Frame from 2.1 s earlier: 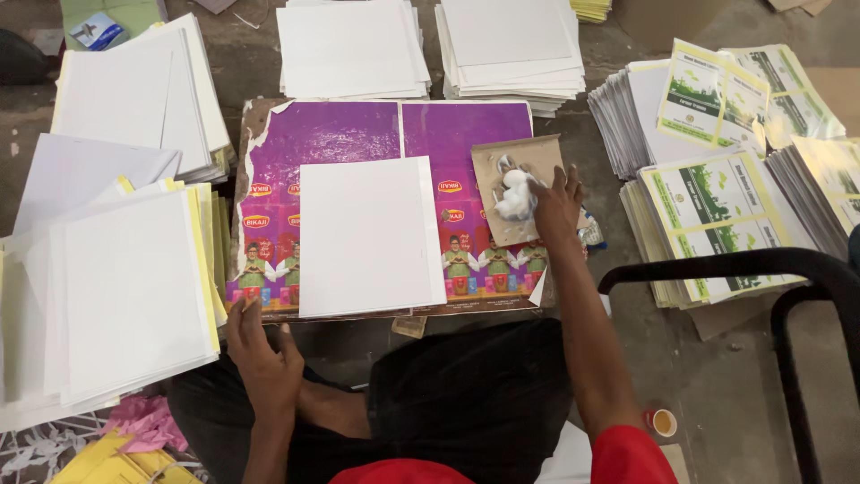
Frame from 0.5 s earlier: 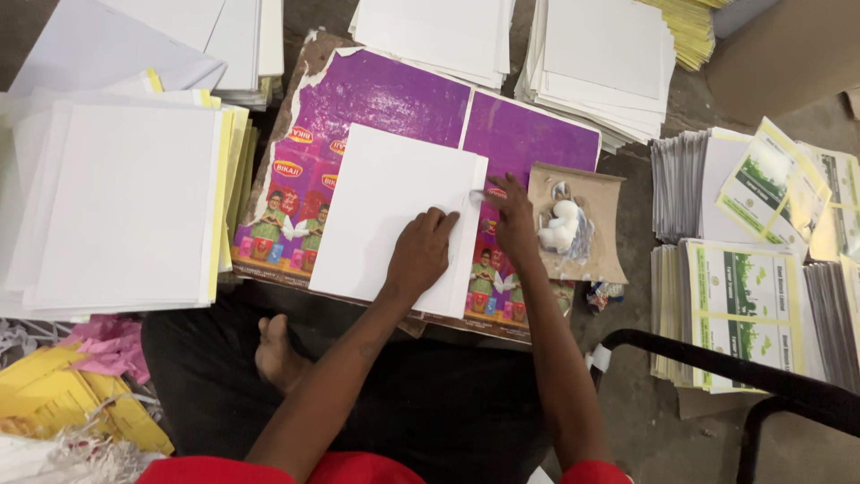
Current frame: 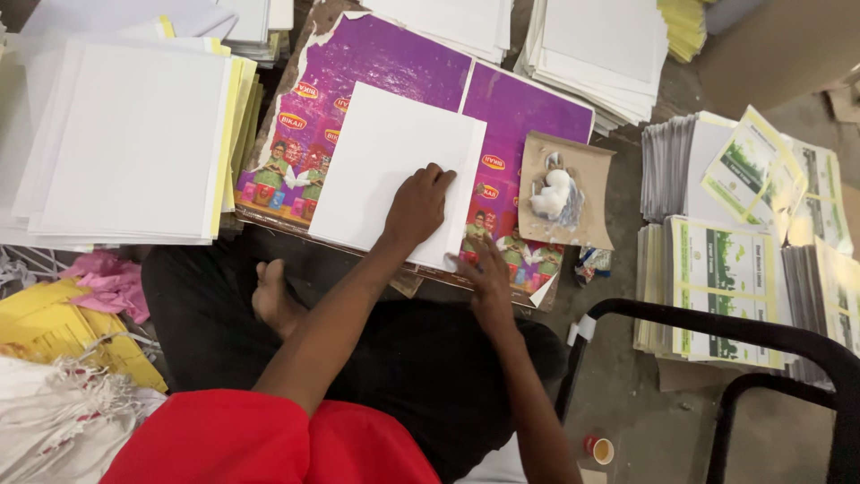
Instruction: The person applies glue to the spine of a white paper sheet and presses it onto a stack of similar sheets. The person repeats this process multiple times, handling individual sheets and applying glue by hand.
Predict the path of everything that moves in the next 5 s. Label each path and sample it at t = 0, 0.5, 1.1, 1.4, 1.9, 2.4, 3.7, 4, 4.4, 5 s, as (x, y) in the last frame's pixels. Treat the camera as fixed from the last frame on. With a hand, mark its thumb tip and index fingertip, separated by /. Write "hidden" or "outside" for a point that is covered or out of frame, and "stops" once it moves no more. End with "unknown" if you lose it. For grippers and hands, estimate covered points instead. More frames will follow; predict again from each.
left hand: (444, 195)/(451, 175) (471, 221)/(444, 180) (459, 206)/(447, 176) (463, 209)/(447, 178) (460, 210)/(444, 177) (460, 200)/(438, 178) (450, 185)/(459, 163) (451, 189)/(462, 168) stops
right hand: (483, 283)/(451, 258) (495, 296)/(489, 262) (473, 230)/(471, 208) (461, 222)/(508, 194) (457, 220)/(491, 207) (451, 220)/(506, 201) (474, 129)/(495, 86) (462, 191)/(486, 151) (449, 260)/(469, 227) (466, 246)/(499, 214)

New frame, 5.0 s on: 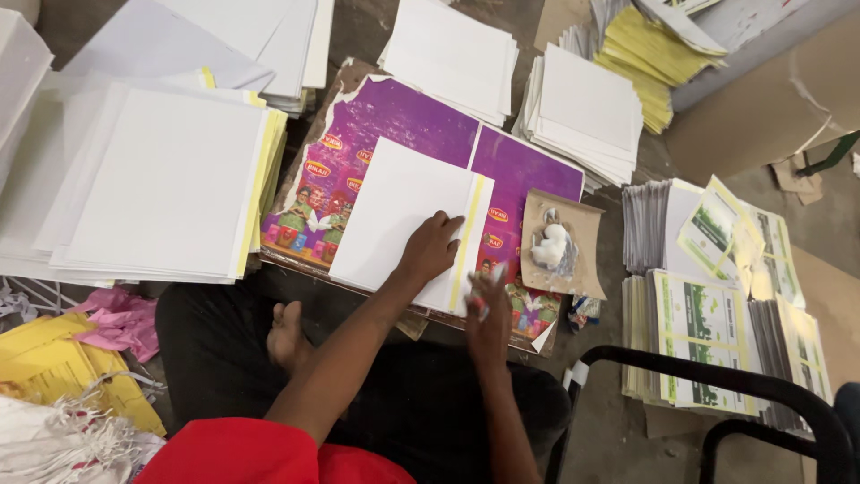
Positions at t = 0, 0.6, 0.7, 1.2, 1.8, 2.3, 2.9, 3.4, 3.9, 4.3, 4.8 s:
white paper sheet with yellow edge: (413, 225) (413, 225) (413, 225) (418, 227) (300, 153) (174, 175) (163, 175) stops
left hand: (456, 244)/(461, 217) (451, 234)/(455, 215) (451, 229)/(454, 210) (366, 231)/(344, 213) (205, 172)/(202, 146) (130, 185)/(92, 165) (450, 232)/(452, 222) (442, 232)/(447, 214) stops
right hand: (470, 293)/(503, 263) (494, 187)/(494, 161) (489, 221)/(492, 198) (482, 341)/(522, 325) (477, 337)/(523, 321) (476, 327)/(522, 308) (494, 248)/(502, 225) (480, 195)/(481, 179) (475, 288)/(459, 262) (457, 350)/(456, 318) (477, 245)/(469, 219)

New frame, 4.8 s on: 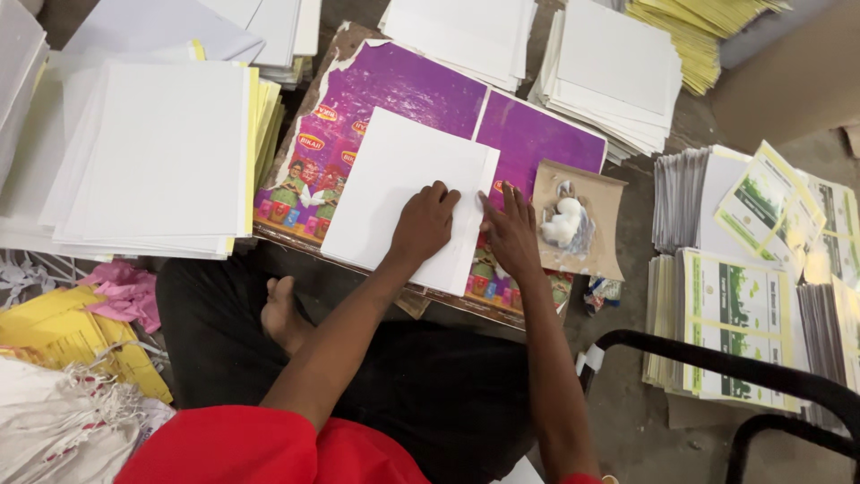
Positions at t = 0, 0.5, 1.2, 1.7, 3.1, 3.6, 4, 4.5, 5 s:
white paper sheet with yellow edge: (411, 200) (411, 200) (412, 203) (416, 201) (418, 210) (435, 218) (391, 191) (191, 157) (182, 160)
left hand: (449, 214)/(456, 196) (463, 216)/(457, 199) (469, 224)/(456, 208) (466, 222)/(455, 218) (464, 227)/(469, 216) (391, 234)/(352, 202) (340, 201)/(315, 165) (137, 184)/(93, 163) (462, 218)/(469, 201)
right hand: (490, 223)/(482, 195) (471, 341)/(466, 311) (508, 293)/(528, 267) (477, 223)/(514, 192) (448, 304)/(472, 272) (445, 339)/(493, 328) (445, 339)/(494, 329) (440, 325)/(486, 300) (503, 234)/(519, 203)

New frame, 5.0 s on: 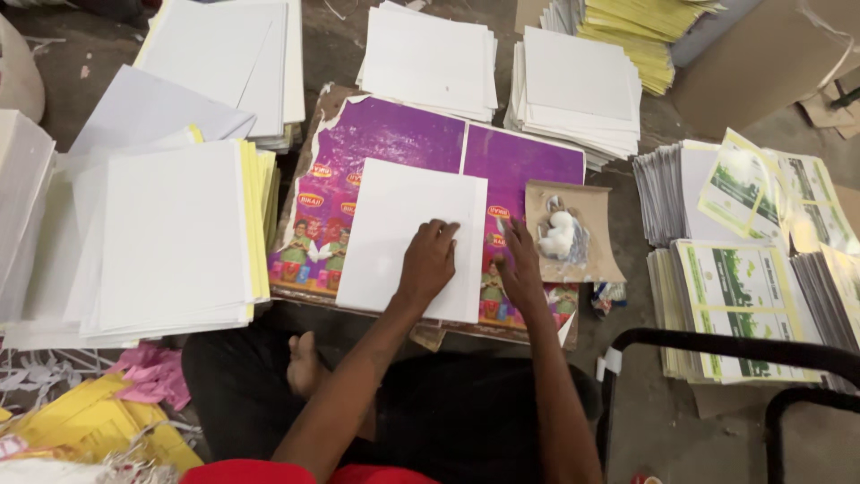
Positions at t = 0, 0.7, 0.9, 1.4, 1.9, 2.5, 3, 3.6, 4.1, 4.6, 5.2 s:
left hand: (453, 243)/(457, 226) (449, 250)/(456, 227) (450, 250)/(457, 230) (485, 256)/(460, 236) (484, 257)/(456, 234) (478, 253)/(456, 234) (471, 252)/(457, 238) (469, 244)/(454, 237) stops
right hand: (494, 252)/(504, 220) (482, 237)/(477, 204) (481, 291)/(470, 253) (475, 366)/(479, 319) (512, 327)/(529, 297) (477, 267)/(519, 235) (480, 271)/(523, 236) (482, 262)/(522, 232) (477, 194)/(507, 157) (470, 241)/(502, 193) (474, 317)/(482, 282)

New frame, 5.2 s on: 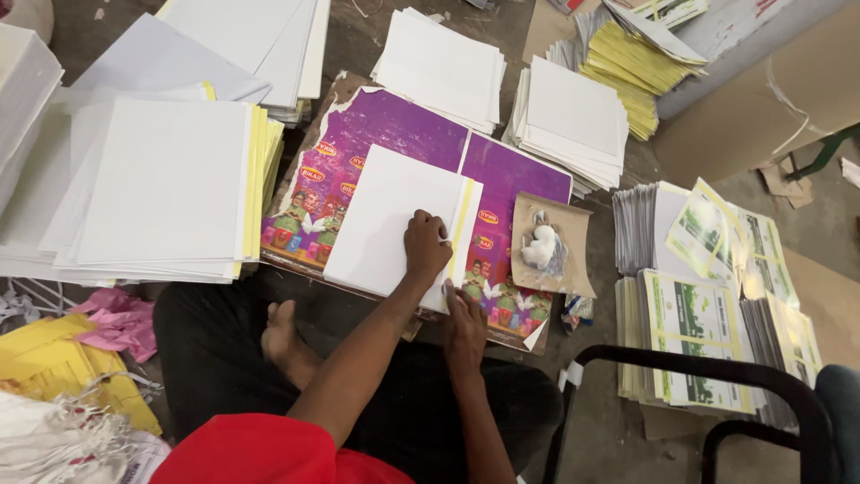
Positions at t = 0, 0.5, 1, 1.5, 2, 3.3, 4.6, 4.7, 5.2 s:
white paper sheet with yellow edge: (404, 229) (408, 232) (302, 168) (172, 188) (181, 184) stops
left hand: (447, 244)/(442, 238) (367, 241)/(330, 215) (235, 186)/(212, 160) (161, 213)/(128, 185) (339, 286)/(340, 259) (418, 262)/(426, 251) (436, 245)/(444, 230) (438, 243)/(445, 231) (469, 262)/(442, 230)
right hand: (442, 313)/(454, 279) (447, 305)/(472, 280) (452, 307)/(461, 289) (547, 308)/(559, 283) (573, 253)/(549, 231) (559, 305)/(565, 287) (464, 301)/(453, 275) (462, 322)/(448, 294) (473, 330)/(476, 300)

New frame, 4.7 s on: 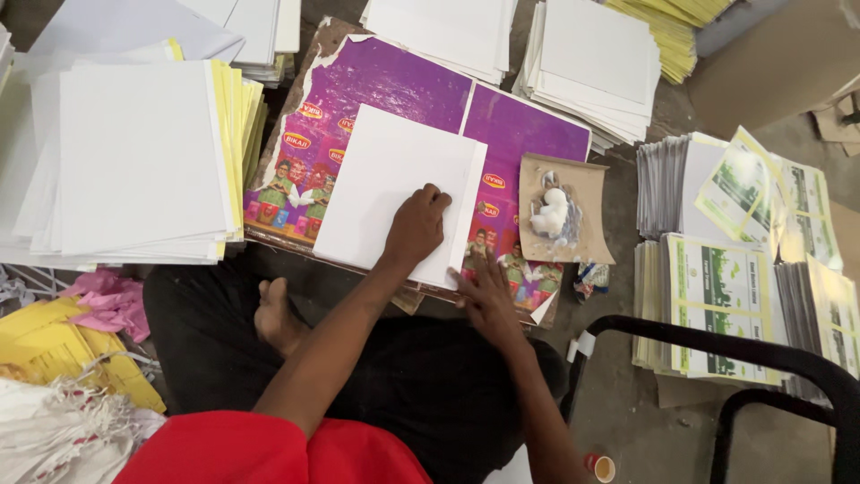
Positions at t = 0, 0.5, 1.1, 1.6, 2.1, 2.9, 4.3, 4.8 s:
white paper sheet with yellow edge: (402, 196) (402, 196) (405, 198) (403, 197) (406, 194) (403, 188) (411, 190) (423, 202)
left hand: (439, 215)/(446, 202) (474, 234)/(444, 199) (464, 222)/(444, 205) (465, 218)/(445, 208) (457, 214)/(442, 202) (452, 208)/(441, 199) (452, 212)/(443, 201) (385, 200)/(343, 168)
right hand: (465, 299)/(450, 270) (476, 310)/(479, 280) (467, 230)/(478, 209) (462, 236)/(508, 208) (472, 222)/(521, 201) (462, 184)/(502, 141) (458, 279)/(468, 243) (469, 322)/(491, 292)

